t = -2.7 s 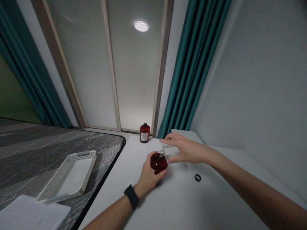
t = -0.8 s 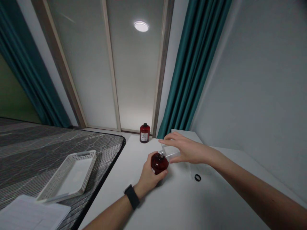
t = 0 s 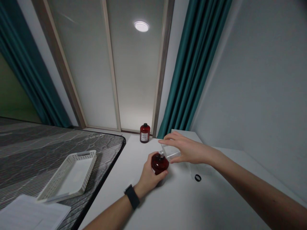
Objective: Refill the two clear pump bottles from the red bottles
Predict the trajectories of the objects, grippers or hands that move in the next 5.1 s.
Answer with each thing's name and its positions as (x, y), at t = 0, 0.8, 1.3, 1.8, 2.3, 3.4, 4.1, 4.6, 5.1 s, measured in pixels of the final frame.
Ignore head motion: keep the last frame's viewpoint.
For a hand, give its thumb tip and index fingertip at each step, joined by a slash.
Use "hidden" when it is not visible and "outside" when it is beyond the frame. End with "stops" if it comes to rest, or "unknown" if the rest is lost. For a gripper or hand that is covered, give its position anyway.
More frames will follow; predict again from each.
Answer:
right hand: (170, 163)/(156, 143) (169, 164)/(156, 144) (169, 163)/(156, 145) (170, 163)/(156, 145) (170, 163)/(156, 146) (172, 164)/(157, 147) (172, 164)/(156, 148) stops

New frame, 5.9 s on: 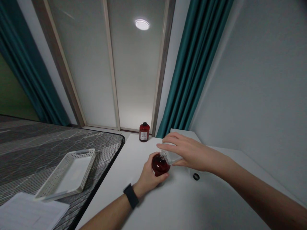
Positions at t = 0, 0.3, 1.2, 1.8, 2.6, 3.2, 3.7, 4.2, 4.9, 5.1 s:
open red bottle with white label: (161, 165) (160, 166) (163, 167) (165, 168) (180, 174) (178, 178) stops
clear square bottle: (172, 155) (174, 155) (177, 165) (180, 160) (184, 157) (182, 156) (179, 158) (176, 158) (170, 150) (174, 145)
left hand: (167, 173)/(160, 154) (167, 174)/(160, 154) (164, 171)/(159, 154) (166, 170)/(160, 151) (170, 166)/(172, 157) (167, 161)/(168, 164) (166, 157)/(166, 159) (169, 159)/(167, 149) (168, 155)/(164, 142) (172, 151)/(168, 138)
right hand: (172, 165)/(157, 149) (173, 165)/(160, 144) (180, 161)/(179, 154) (182, 160)/(186, 152) (183, 159)/(192, 152) (181, 160)/(188, 152) (178, 164)/(185, 152) (176, 167)/(181, 151) (182, 156)/(179, 148) (181, 151)/(181, 142)

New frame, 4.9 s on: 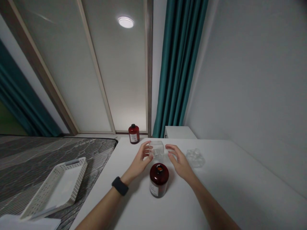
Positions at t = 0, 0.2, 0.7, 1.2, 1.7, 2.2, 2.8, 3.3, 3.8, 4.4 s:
open red bottle with white label: (159, 180) (159, 180) (159, 180) (159, 180) (159, 170) (160, 161) stops
clear square bottle: (157, 149) (158, 144) (159, 146) (154, 148) (150, 142) (153, 138) (157, 139) (161, 139) stops
left hand: (154, 154)/(151, 143) (156, 151)/(153, 138) (154, 157)/(157, 132) (148, 156)/(155, 138) (146, 149)/(150, 133) (150, 144)/(151, 129) (155, 148)/(154, 128) (158, 147)/(159, 130) stops
right hand: (169, 154)/(165, 147) (166, 149)/(165, 140) (166, 153)/(160, 136) (168, 171)/(164, 155) (163, 178)/(158, 164) (163, 160)/(160, 140) (162, 144)/(159, 129) (165, 145)/(162, 130) stops

